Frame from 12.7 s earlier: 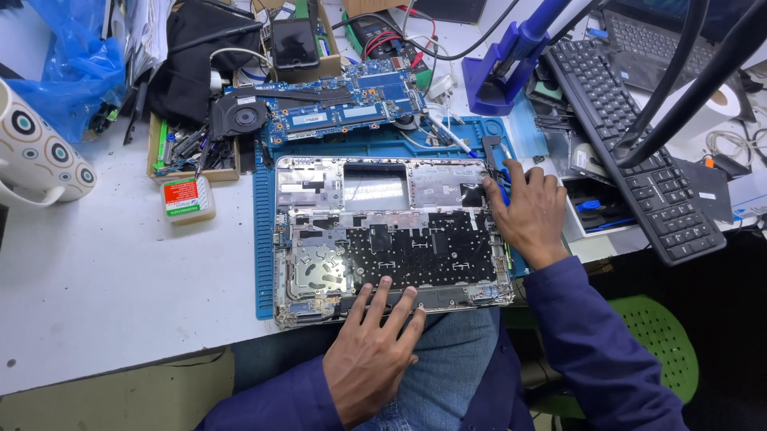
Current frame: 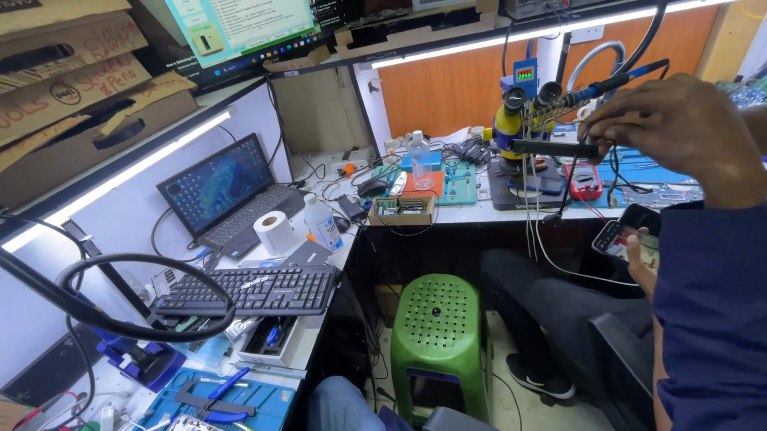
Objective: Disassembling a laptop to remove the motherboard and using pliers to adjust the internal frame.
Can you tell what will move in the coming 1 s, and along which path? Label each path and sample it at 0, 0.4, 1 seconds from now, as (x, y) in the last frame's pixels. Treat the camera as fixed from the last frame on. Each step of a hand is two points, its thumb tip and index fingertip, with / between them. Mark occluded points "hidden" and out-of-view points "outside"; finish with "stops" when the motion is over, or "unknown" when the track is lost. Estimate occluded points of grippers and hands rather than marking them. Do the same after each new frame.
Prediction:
blue soldering iron in black coil stand: (558, 127) (541, 126) (530, 139)
right hand: (612, 120)/(599, 120) (573, 128)/(561, 123) (559, 143)/(557, 133)

